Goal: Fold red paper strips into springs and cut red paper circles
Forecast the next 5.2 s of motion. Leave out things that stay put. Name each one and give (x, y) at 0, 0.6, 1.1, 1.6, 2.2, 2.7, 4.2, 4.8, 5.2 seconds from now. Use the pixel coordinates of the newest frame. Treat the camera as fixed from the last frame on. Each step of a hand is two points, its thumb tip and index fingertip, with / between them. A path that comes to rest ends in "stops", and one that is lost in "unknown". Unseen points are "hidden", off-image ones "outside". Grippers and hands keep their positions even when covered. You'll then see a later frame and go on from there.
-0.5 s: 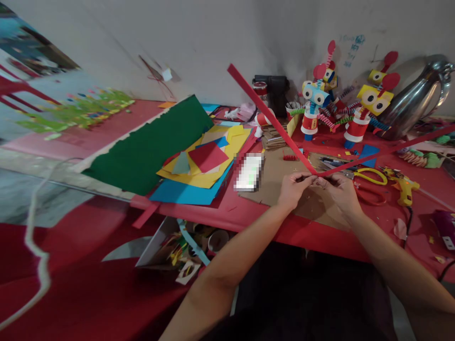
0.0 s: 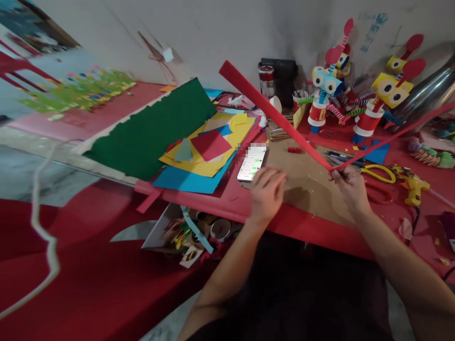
left hand: (285, 181)/(288, 175) (259, 184)/(249, 173) (325, 184)/(322, 176) (331, 170)/(330, 170) (326, 167)/(323, 165) (328, 168)/(324, 167) (329, 172)/(326, 167) (330, 172)/(322, 168) (329, 170)/(322, 167)
right hand: (331, 171)/(330, 177) (326, 171)/(327, 177) (326, 173)/(327, 178) (328, 170)/(329, 173) (329, 170)/(328, 167) (329, 172)/(325, 169) (330, 169)/(327, 170) (329, 170)/(327, 171) (327, 171)/(321, 171)

